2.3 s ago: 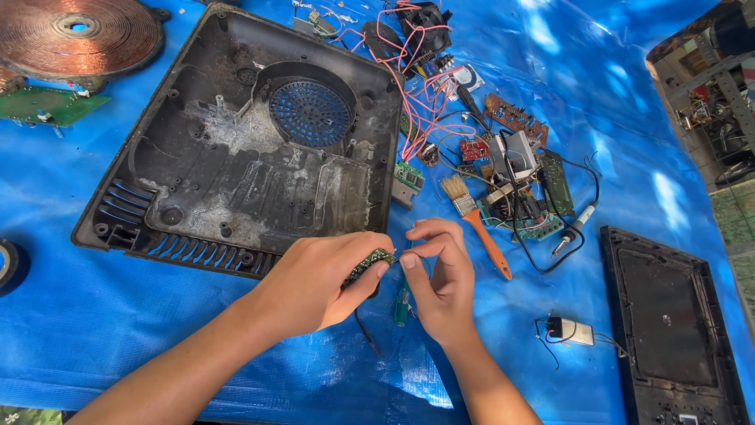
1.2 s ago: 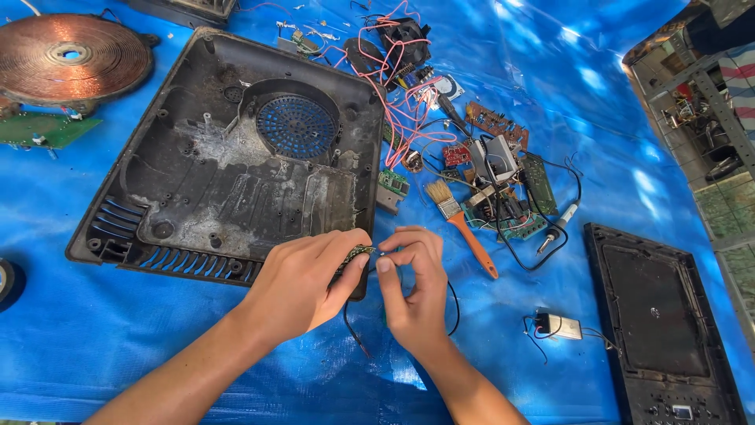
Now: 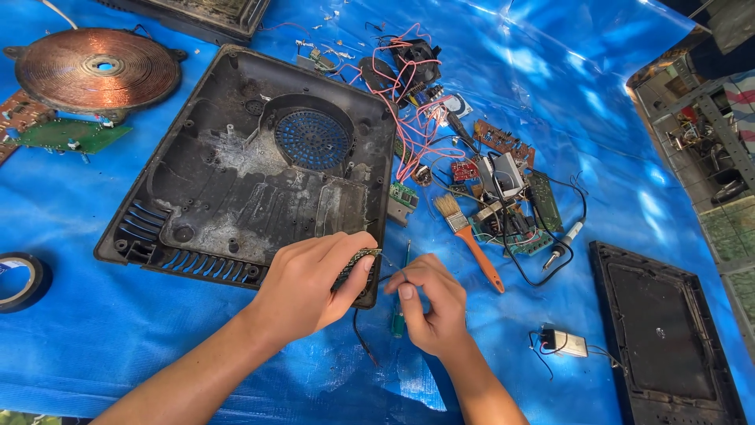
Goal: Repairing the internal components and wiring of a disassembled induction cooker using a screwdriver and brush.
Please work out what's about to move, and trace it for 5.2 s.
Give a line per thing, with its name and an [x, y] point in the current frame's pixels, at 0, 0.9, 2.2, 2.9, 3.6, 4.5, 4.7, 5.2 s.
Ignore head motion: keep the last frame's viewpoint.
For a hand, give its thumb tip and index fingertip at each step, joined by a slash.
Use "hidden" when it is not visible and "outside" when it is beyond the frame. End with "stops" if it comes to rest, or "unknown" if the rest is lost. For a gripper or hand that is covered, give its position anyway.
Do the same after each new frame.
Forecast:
small green circuit board: [357, 261] [363, 267] [369, 261] [370, 266] [354, 252] [340, 240] stops
left hand: [369, 256]/[372, 248] [375, 263]/[378, 258] [366, 264]/[378, 252] [364, 267]/[376, 254] [350, 246]/[370, 232] [340, 236]/[357, 217] [336, 238]/[353, 220] [333, 235]/[351, 215]
right hand: [404, 286]/[390, 289] [391, 298]/[409, 319] [387, 284]/[388, 302] [393, 279]/[387, 288] [437, 254]/[417, 276] [497, 230]/[509, 214] [512, 226]/[508, 218] [452, 226]/[442, 246]

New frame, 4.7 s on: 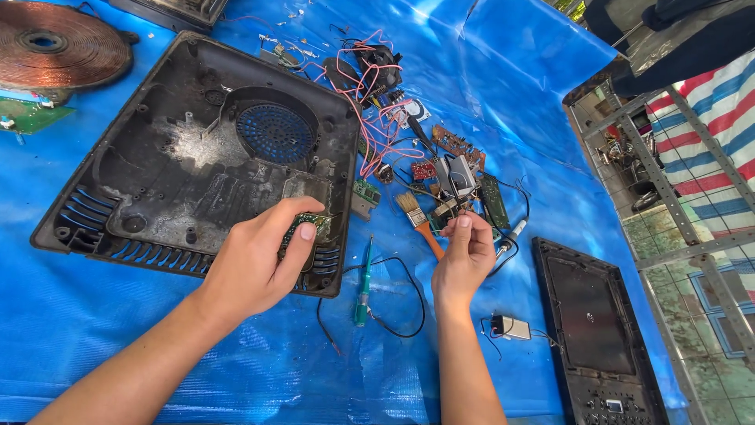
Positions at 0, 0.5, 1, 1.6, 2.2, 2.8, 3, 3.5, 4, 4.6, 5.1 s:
small green circuit board: [308, 227] [304, 225] [304, 223] [300, 222] [297, 221] stops
left hand: [304, 224]/[320, 208] [302, 221]/[319, 203] [302, 218]/[318, 201] [302, 217]/[320, 202] [296, 218]/[314, 203] [296, 214]/[315, 198] [295, 215]/[314, 198] [292, 219]/[313, 202] [294, 214]/[313, 197] [296, 217]/[315, 196] [294, 211]/[313, 194]
right hand: [466, 220]/[463, 213] [413, 220]/[403, 240] [390, 223]/[394, 223] [394, 222]/[391, 224] [387, 226]/[382, 225] [393, 221]/[390, 214] [392, 219]/[388, 222] [396, 215]/[387, 228] [393, 217]/[389, 221] [403, 212]/[392, 223] [387, 201]/[385, 216]

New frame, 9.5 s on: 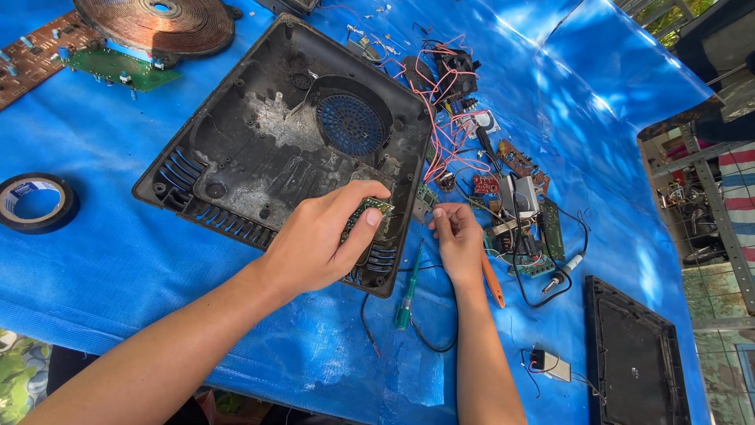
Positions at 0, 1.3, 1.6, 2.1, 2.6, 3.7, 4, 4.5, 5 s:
right hand: [439, 209]/[434, 211] [434, 211]/[430, 215] [433, 211]/[431, 216] [433, 212]/[428, 213] [434, 211]/[434, 226] [443, 207]/[433, 228] [450, 204]/[441, 228] [448, 202]/[442, 216] [449, 205]/[440, 216]

